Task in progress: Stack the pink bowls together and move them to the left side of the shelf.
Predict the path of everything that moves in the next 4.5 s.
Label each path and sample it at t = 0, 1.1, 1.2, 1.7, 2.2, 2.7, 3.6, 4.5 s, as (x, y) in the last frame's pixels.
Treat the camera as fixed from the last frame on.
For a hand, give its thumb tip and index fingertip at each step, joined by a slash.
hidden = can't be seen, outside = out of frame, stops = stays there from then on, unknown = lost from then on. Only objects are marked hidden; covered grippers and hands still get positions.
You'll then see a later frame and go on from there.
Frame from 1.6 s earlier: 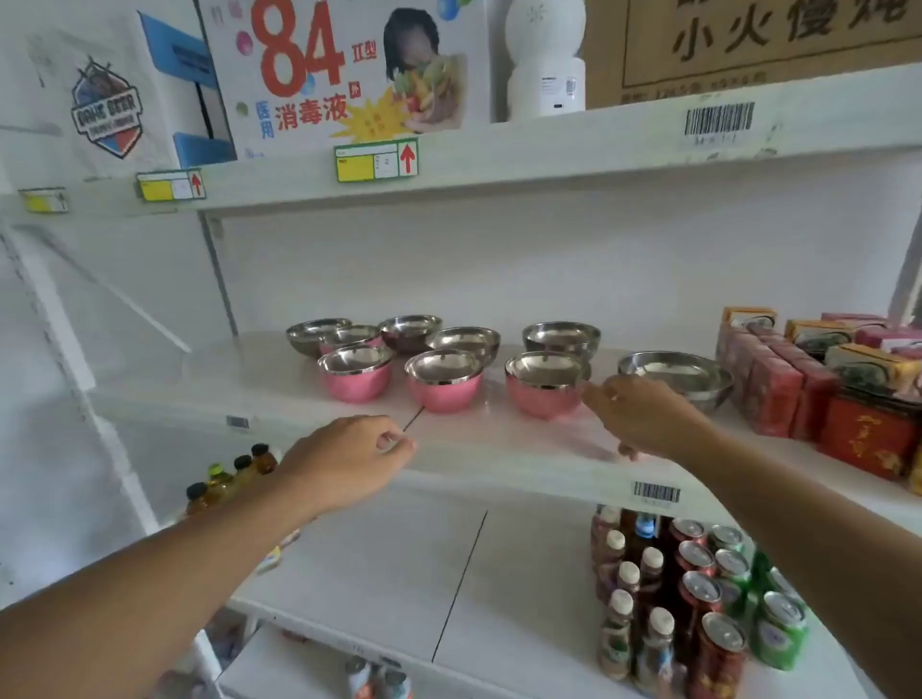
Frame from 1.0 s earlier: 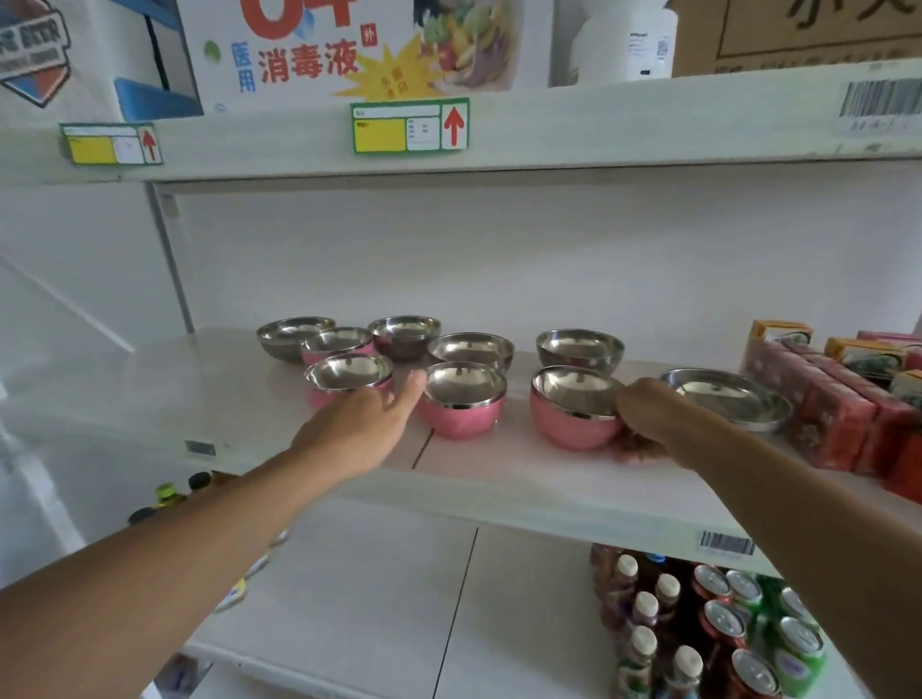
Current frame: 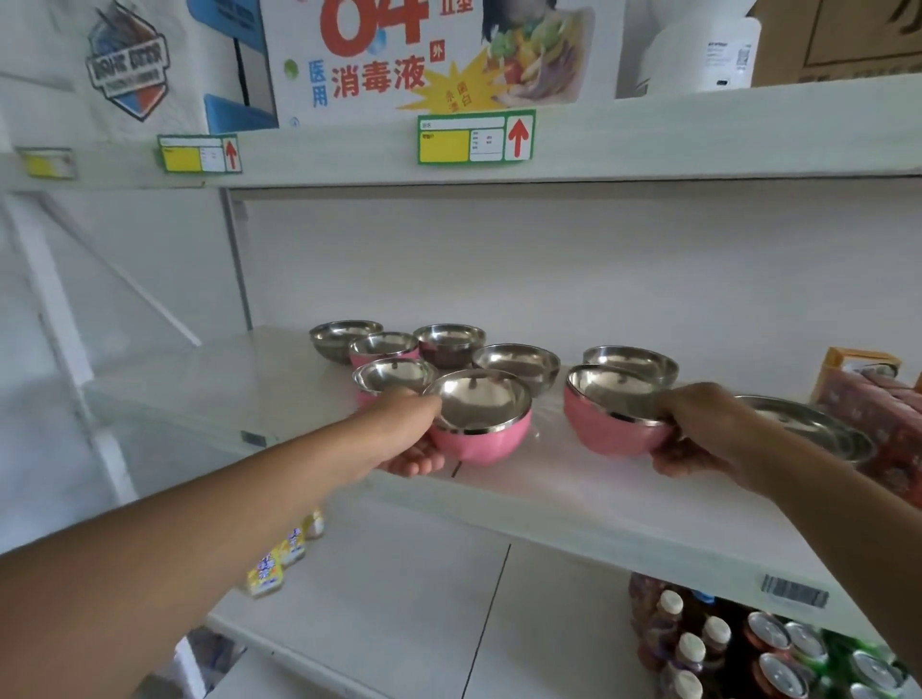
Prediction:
pink bowl with steel rim: (390, 379) (390, 379) (390, 379) (432, 416) (450, 416) stops
pink bowl with steel rim: (480, 417) (394, 366) (395, 366) (438, 377) (451, 388) stops
pink bowl with steel rim: (618, 411) (521, 394) (510, 393) (504, 329) (472, 351) (461, 360) stops
pink bowl with steel rim: (383, 347) (383, 347) (383, 347) (383, 347) (383, 347) (383, 347) (385, 355) (467, 323)
left hand: (431, 418)/(440, 448) (364, 347)/(362, 372) (362, 352)/(362, 372) (413, 365)/(396, 391) (370, 342)/(371, 382) (331, 360)/(336, 394) (373, 348)/(372, 370) (436, 313)/(429, 322)
right hand: (640, 403)/(638, 424) (547, 383)/(542, 399) (533, 387)/(534, 400) (524, 324)/(532, 358) (511, 346)/(514, 369) (534, 327)/(524, 381) (560, 411)/(556, 426) (555, 401)/(548, 415)

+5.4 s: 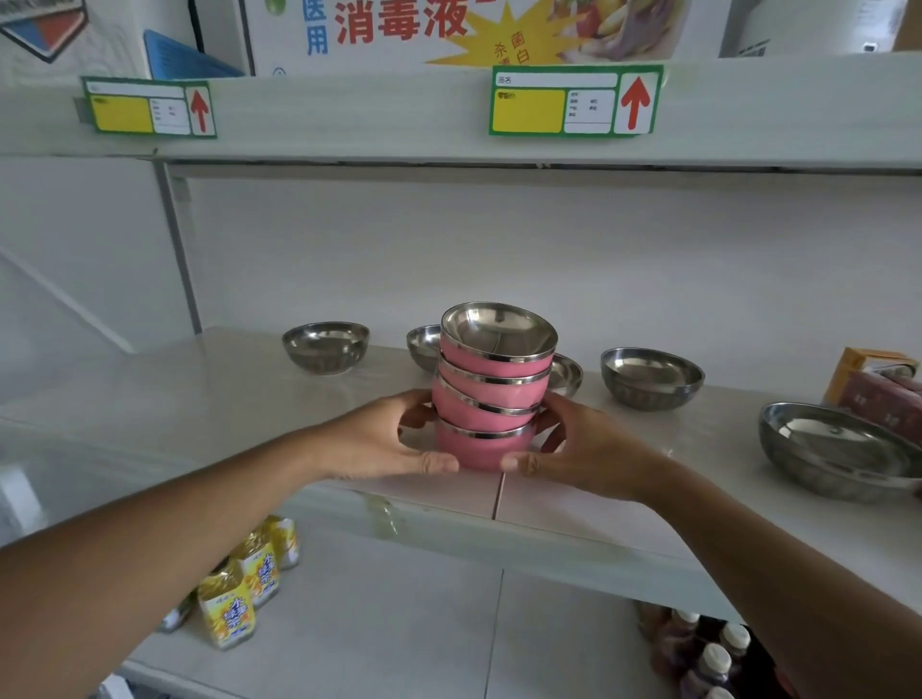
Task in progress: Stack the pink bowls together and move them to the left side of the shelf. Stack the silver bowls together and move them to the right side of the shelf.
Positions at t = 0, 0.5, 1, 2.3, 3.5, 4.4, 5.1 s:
pink bowl with steel rim: (484, 444) (385, 421) (253, 425) (235, 408) stops
pink bowl with steel rim: (486, 412) (382, 387) (244, 393) (226, 383) stops
pink bowl with steel rim: (491, 386) (391, 357) (255, 367) (227, 358) stops
pink bowl with steel rim: (497, 340) (394, 313) (252, 322) (224, 316) stops
silver steel bowl: (563, 376) (563, 376) (563, 376) (563, 376) (563, 376) (532, 381) (494, 387)
silver steel bowl: (841, 450) (841, 450) (841, 450) (841, 450) (815, 444) (765, 344) (649, 361)
left hand: (458, 468)/(453, 402) (369, 427)/(368, 382) (220, 426)/(233, 386) (320, 471)/(312, 479) (531, 414)/(523, 447) (499, 366)/(505, 396) (458, 376)/(456, 403)
right hand: (502, 465)/(509, 408) (396, 426)/(412, 383) (254, 426)/(286, 389) (523, 461)/(533, 472) (885, 461)/(874, 488) (835, 357)/(806, 380) (697, 353)/(706, 370)

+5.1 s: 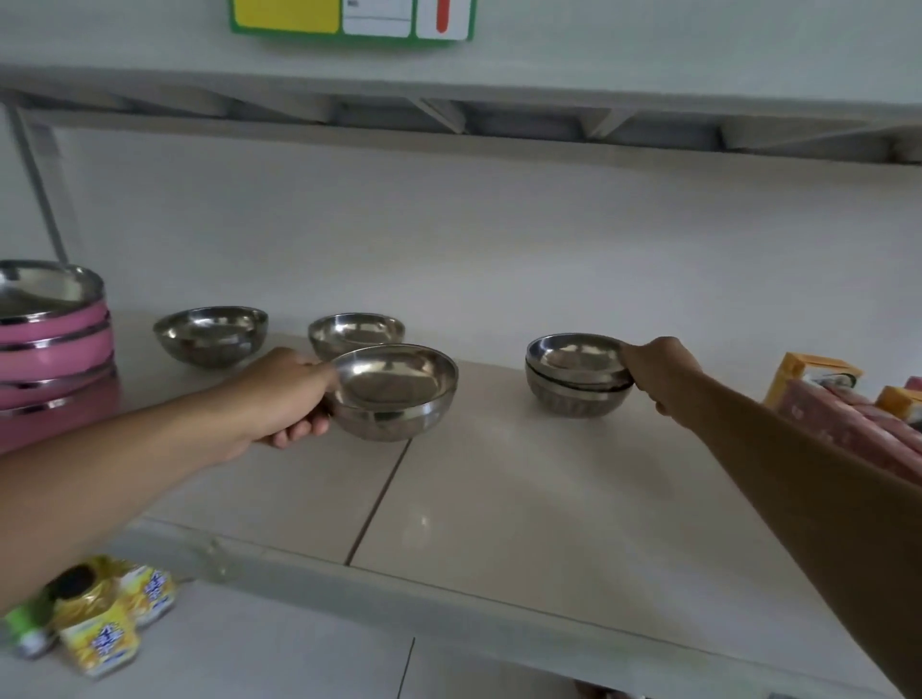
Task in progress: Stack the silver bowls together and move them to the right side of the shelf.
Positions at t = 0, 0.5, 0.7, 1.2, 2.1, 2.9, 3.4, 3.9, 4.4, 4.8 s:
silver steel bowl: (212, 334) (212, 334) (212, 334) (212, 334) (212, 334) (212, 334) (225, 332) (240, 331) (236, 329) (283, 356)
silver steel bowl: (354, 333) (354, 333) (354, 333) (354, 333) (354, 333) (354, 333) (353, 339) (357, 343) (359, 358) (415, 409)
silver steel bowl: (390, 391) (550, 308) (572, 336) (578, 349) stops
left hand: (342, 378)/(336, 411) (496, 307)/(506, 324) (531, 326)/(538, 350) (488, 332)/(459, 368) (143, 492)/(112, 516) (218, 346)/(203, 375) (202, 317)/(161, 323) (189, 346)/(205, 354) (178, 337)/(196, 357) (204, 354)/(235, 375)
right hand: (630, 354)/(638, 374) (683, 372)/(659, 412) (699, 425)/(681, 445) (664, 449)/(649, 467) (373, 456)/(392, 456) (376, 327)/(390, 343) (383, 325)/(386, 317) (404, 339)/(397, 357) (411, 349)/(401, 375) (482, 395)/(469, 432)

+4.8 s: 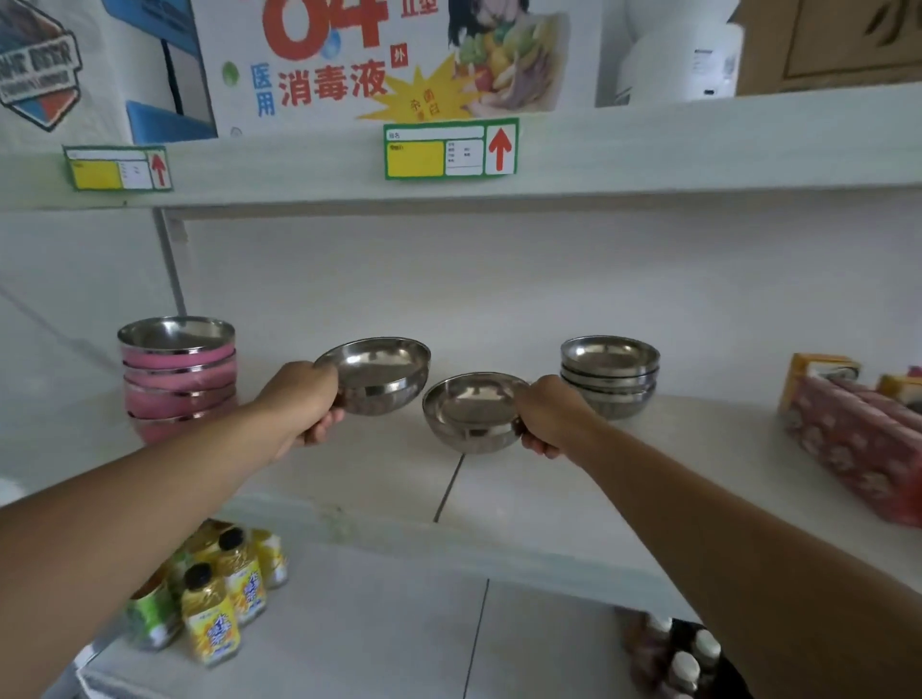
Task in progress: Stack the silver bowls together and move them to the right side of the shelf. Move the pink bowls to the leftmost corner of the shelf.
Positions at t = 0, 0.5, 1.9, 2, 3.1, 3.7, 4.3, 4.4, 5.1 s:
silver steel bowl: (375, 375) (488, 421) (612, 337) (613, 344) (609, 353) stops
silver steel bowl: (477, 411) (648, 463) (751, 392) (741, 376) (613, 333) stops
left hand: (321, 375)/(342, 390) (432, 414)/(449, 434) (572, 320)/(568, 342) (573, 326)/(561, 343) (489, 349)/(471, 376) (478, 469)/(444, 480) (90, 576)/(77, 595) (37, 579)/(27, 600) (132, 455)/(116, 417)
right hand: (528, 398)/(520, 429) (716, 457)/(707, 494) (823, 395)/(810, 430) (814, 385)/(798, 416) (675, 329)/(688, 354) (590, 458)/(586, 449) (272, 511)/(299, 502) (231, 512)/(257, 503) (219, 441)/(257, 395)

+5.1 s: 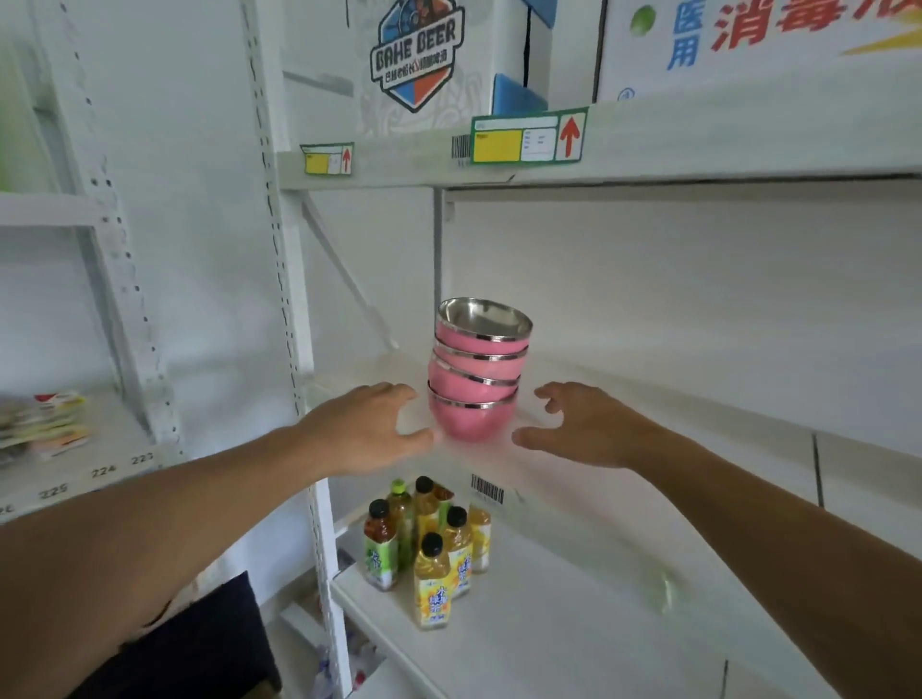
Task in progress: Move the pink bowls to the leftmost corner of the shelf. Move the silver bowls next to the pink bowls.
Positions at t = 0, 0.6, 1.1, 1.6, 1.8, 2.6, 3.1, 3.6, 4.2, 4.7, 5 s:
pink bowl with steel rim: (471, 417) (463, 377) (465, 383) (472, 357) (476, 350) stops
pink bowl with steel rim: (473, 386) (468, 350) (467, 358) (472, 334) (476, 328) stops
pink bowl with steel rim: (478, 363) (474, 325) (470, 337) (476, 315) (479, 311) stops
pink bowl with steel rim: (483, 326) (479, 293) (474, 305) (479, 291) stops
left hand: (442, 434)/(415, 388) (452, 380)/(447, 346) (444, 369)/(440, 343) (450, 345)/(453, 334) (453, 337)/(455, 333) (457, 370)/(447, 371) (499, 431)/(491, 429) (765, 548)/(708, 522) outside outside outside
right hand: (510, 437)/(533, 391) (470, 378)/(471, 348) (466, 374)/(484, 346) (469, 345)/(494, 327) (472, 342)/(496, 328) (533, 381)/(539, 390) (608, 450)/(608, 460) outside outside outside outside

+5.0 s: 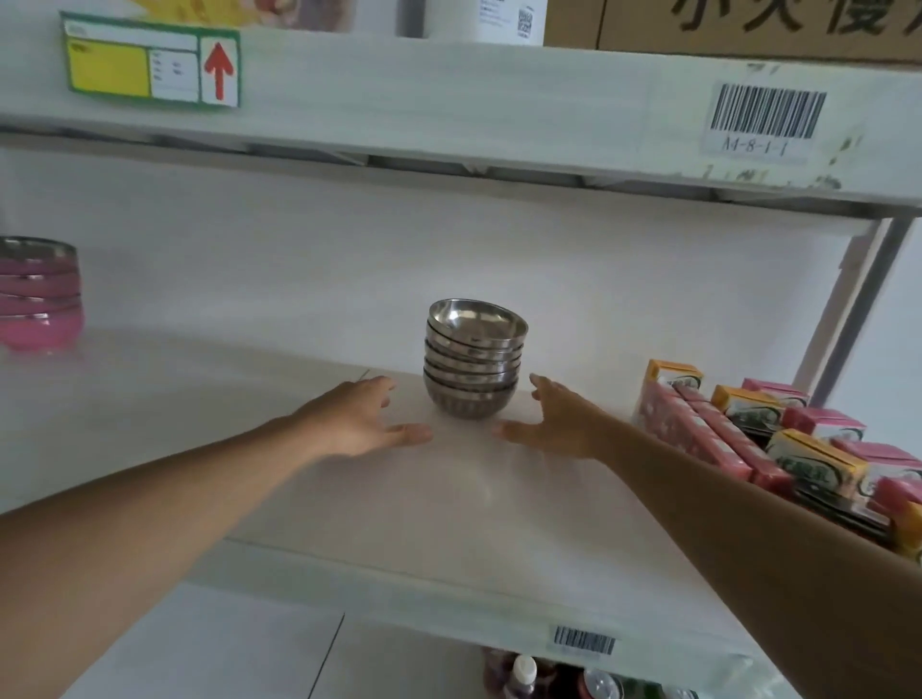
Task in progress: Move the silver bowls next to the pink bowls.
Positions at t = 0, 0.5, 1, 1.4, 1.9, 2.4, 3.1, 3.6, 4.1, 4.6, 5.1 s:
silver steel bowl: (474, 347) (472, 350) (449, 361) (390, 366) (237, 432) outside outside (54, 339) (67, 350) (111, 322) (140, 308)
silver steel bowl: (477, 323) (476, 322) (453, 329) (392, 326) (232, 370) outside outside (52, 299) (64, 310) (108, 291) (138, 280)
silver steel bowl: (473, 365) (472, 367) (448, 380) (390, 390) (241, 467) outside outside (57, 360) (68, 370) (112, 339) (142, 322)
silver steel bowl: (470, 401) (468, 398) (444, 417) (389, 436) (247, 535) outside outside (62, 401) (74, 410) (115, 374) (144, 354)
silver steel bowl: (471, 379) (470, 381) (446, 396) (390, 411) (246, 499) outside outside (58, 378) (70, 387) (114, 353) (143, 335)
left hand: (436, 436)/(394, 381) (469, 407)/(442, 376) (432, 421)/(408, 376) (381, 454)/(349, 403) (214, 583)/(178, 503) outside outside (2, 403)/(20, 366) (6, 408)/(31, 372) (63, 370)/(76, 333) (97, 351)/(91, 335)
right hand: (489, 424)/(530, 372) (483, 412)/(502, 373) (456, 431)/(480, 384) (412, 458)/(427, 387) (294, 569)/(305, 451) outside outside/(37, 370) (59, 414)/(133, 358) (65, 403)/(155, 361) (120, 370)/(180, 348) (148, 345)/(196, 329)

